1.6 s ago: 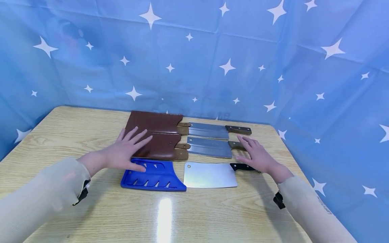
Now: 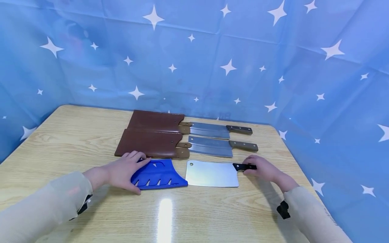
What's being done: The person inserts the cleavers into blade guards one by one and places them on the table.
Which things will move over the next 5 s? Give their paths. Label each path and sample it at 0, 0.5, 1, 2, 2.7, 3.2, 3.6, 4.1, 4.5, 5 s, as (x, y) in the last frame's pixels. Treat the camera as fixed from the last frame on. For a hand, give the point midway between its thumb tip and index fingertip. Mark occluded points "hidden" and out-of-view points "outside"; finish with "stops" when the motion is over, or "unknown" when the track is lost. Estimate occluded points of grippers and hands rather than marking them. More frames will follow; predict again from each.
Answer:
blue plastic blade guard: (154, 175) (152, 174) (157, 168) (158, 170) (157, 170) (156, 168) (155, 164) (157, 159) (158, 163) (155, 165)
black-handled shiny cleaver: (222, 174) (225, 168) (222, 155) (217, 157) (217, 156) (216, 154) (212, 160) (213, 156) (217, 161) (213, 165)
left hand: (152, 176) (151, 172) (155, 168) (156, 170) (156, 170) (154, 168) (151, 164) (153, 158) (154, 162) (152, 162)
right hand: (248, 170) (255, 167) (252, 158) (248, 158) (248, 157) (247, 157) (244, 163) (251, 157) (257, 160) (250, 162)

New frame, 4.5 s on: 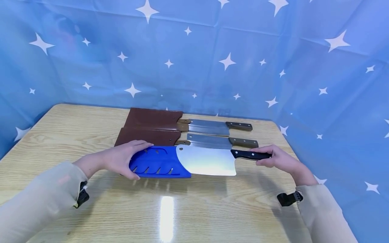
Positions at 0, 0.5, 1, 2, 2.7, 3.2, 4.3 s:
blue plastic blade guard: (155, 163) (153, 164) (168, 168) (167, 174) (165, 176) stops
black-handled shiny cleaver: (216, 160) (212, 164) (197, 166) (183, 172) (182, 175) stops
left hand: (151, 162) (149, 162) (163, 166) (163, 173) (161, 172) (141, 139) (136, 145)
right hand: (258, 159) (250, 160) (235, 160) (220, 166) (220, 168) (236, 145) (251, 144)

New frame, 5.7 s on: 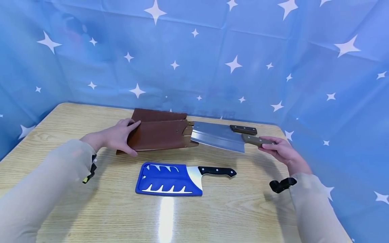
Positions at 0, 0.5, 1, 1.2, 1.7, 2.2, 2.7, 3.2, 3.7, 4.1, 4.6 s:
brown leather blade sheath: (158, 136) (158, 136) (163, 137) (165, 137) (168, 136) (173, 135) (174, 134) (175, 140) (169, 147) stops
light wood-handled cleaver: (230, 138) (223, 140) (214, 138) (212, 138) (206, 137) (203, 136) (204, 135) (204, 139) (200, 146) stops
left hand: (143, 137) (146, 137) (150, 137) (152, 136) (156, 135) (159, 133) (162, 133) (164, 139) (160, 146) (159, 147) (159, 134)
right hand: (268, 142) (260, 141) (250, 136) (248, 135) (239, 132) (232, 130) (227, 131) (220, 139) (218, 145) (215, 142) (220, 137)

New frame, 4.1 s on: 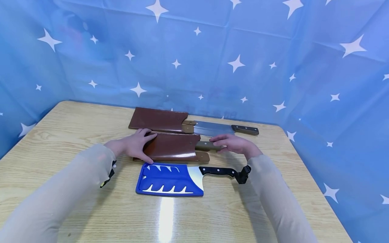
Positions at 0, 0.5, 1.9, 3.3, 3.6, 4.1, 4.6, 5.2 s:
brown leather blade sheath: (159, 120) (159, 120) (165, 118) (154, 117) (155, 117) (164, 120) (170, 123) (174, 124)
dark wood-handled cleaver: (223, 130) (223, 130) (223, 130) (225, 126) (233, 122) (225, 126) (218, 127) (210, 127)
left hand: (160, 147) (160, 133) (164, 118) (147, 122) (148, 122) (156, 122) (163, 123) (168, 124)
right hand: (217, 143) (222, 137) (248, 129) (258, 134) (264, 130) (254, 130) (248, 128) (241, 127)

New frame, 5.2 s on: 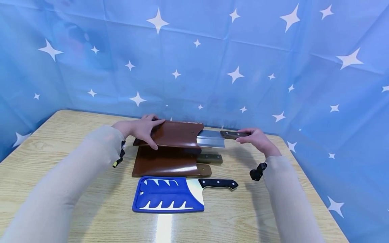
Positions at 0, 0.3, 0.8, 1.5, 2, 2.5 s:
brown leather blade sheath: (173, 134) (177, 135) (182, 133) (186, 132) (181, 131) (176, 133)
dark wood-handled cleaver: (210, 138) (207, 137) (211, 135) (215, 130) (207, 130) (201, 132)
left hand: (167, 133) (170, 133) (175, 131) (181, 131) (176, 131) (172, 133)
right hand: (241, 136) (237, 134) (232, 132) (224, 131) (220, 129) (216, 123)

